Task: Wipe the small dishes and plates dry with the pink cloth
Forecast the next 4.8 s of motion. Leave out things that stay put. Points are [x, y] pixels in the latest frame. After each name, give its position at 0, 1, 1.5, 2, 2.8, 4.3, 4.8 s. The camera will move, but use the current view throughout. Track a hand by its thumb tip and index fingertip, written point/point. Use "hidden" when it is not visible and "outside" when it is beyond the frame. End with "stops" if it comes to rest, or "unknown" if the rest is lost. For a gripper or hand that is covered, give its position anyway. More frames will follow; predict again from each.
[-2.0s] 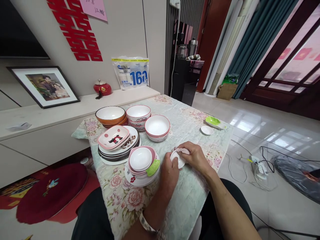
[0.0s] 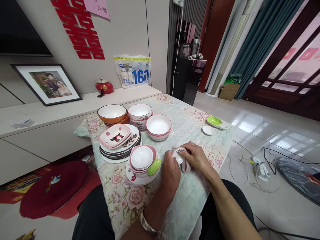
pink cloth: [185, 165] [183, 167] [185, 163] [186, 168] [187, 168] [198, 149] [198, 148]
right hand: [181, 151]/[180, 151] [176, 151]/[180, 157] [183, 149]/[181, 153] [180, 152]/[184, 158] [181, 158]/[185, 162] [181, 151]/[178, 151] [186, 154]/[183, 157]

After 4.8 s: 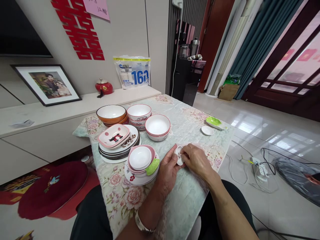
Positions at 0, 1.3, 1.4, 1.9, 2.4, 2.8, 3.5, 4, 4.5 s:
pink cloth: [197, 148] [185, 165] [185, 164] [183, 164] [183, 164] [182, 162] [178, 150] [199, 152] [198, 153]
left hand: [177, 153]/[177, 144] [173, 159]/[175, 155] [171, 158]/[173, 156] [173, 157]/[177, 156] [171, 155]/[172, 154] [171, 157]/[175, 155] [177, 160]/[173, 145] [172, 151]/[174, 145] [173, 151]/[175, 147]
right hand: [184, 154]/[182, 157] [181, 150]/[179, 152] [181, 150]/[181, 155] [183, 151]/[179, 153] [178, 152]/[182, 159] [181, 149]/[179, 152] [179, 151]/[178, 151] [179, 158]/[176, 163] [175, 156]/[172, 159]

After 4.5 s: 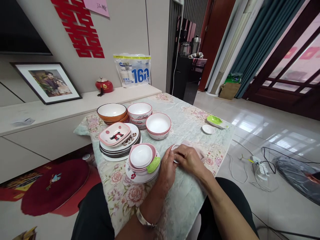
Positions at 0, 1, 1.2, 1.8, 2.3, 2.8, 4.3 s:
small white dish: [175, 151] [178, 154] [180, 159] [179, 156] [176, 150] [177, 148] [180, 153]
pink cloth: [198, 152] [184, 164] [180, 149] [184, 151] [185, 144] [182, 144] [189, 160]
left hand: [174, 150]/[176, 145] [174, 154]/[177, 152] [175, 156]/[178, 154] [175, 156]/[177, 154] [174, 152]/[173, 153] [176, 149]/[178, 148] [187, 157]/[174, 141]
right hand: [176, 155]/[172, 157] [182, 149]/[181, 153] [184, 151]/[180, 151] [183, 150]/[180, 152] [178, 151]/[183, 158] [185, 147]/[182, 147] [183, 146]/[182, 148]

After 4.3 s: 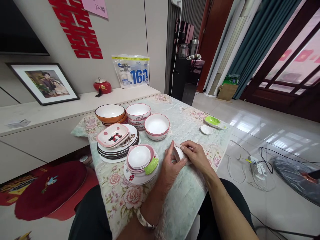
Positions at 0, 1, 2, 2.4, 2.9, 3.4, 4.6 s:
small white dish: [178, 154] [176, 155] [177, 154] [179, 158] [173, 150] [179, 150] [206, 128]
pink cloth: [187, 161] [184, 159] [183, 156] [179, 150] [182, 165] [184, 163] [189, 157]
left hand: [185, 158]/[173, 141] [171, 155]/[172, 146] [171, 154]/[173, 147] [171, 154]/[175, 151] [167, 150]/[167, 147] unknown
right hand: [181, 146]/[180, 149] [183, 149]/[182, 150] [183, 150]/[185, 151] [183, 150]/[181, 151] [179, 156]/[182, 159] [184, 145]/[180, 148] [212, 129]/[211, 129]

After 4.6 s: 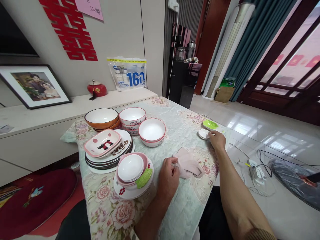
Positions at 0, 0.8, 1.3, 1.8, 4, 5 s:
pink cloth: [187, 163] [187, 163] [187, 163] [187, 163] [169, 158] [170, 158]
small white dish: [130, 167] [130, 167] [130, 168] [150, 153] [171, 168] [170, 167]
right hand: [210, 134]/[209, 133] [161, 153]/[160, 157] [137, 159]/[141, 159] [155, 146]/[161, 150] [170, 161]/[168, 162] [171, 159]/[172, 164]

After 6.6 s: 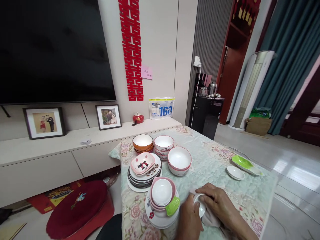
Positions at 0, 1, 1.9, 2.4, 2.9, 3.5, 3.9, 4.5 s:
pink cloth: [210, 217] [208, 216] [214, 207] [201, 205] [197, 187] [196, 186] [212, 202] [198, 191]
small white dish: [199, 205] [196, 194] [195, 193] [196, 193] [197, 194] [195, 193] [197, 192] [197, 199]
left hand: [202, 198]/[200, 195] [194, 191]/[196, 194] [196, 191]/[194, 190] unknown
right hand: [200, 193]/[196, 197] [200, 193]/[199, 198] [207, 188]/[206, 190] [197, 196]/[192, 191] [199, 188]/[196, 189] [200, 195]/[196, 197] [209, 186]/[205, 184] [205, 192]/[199, 188]

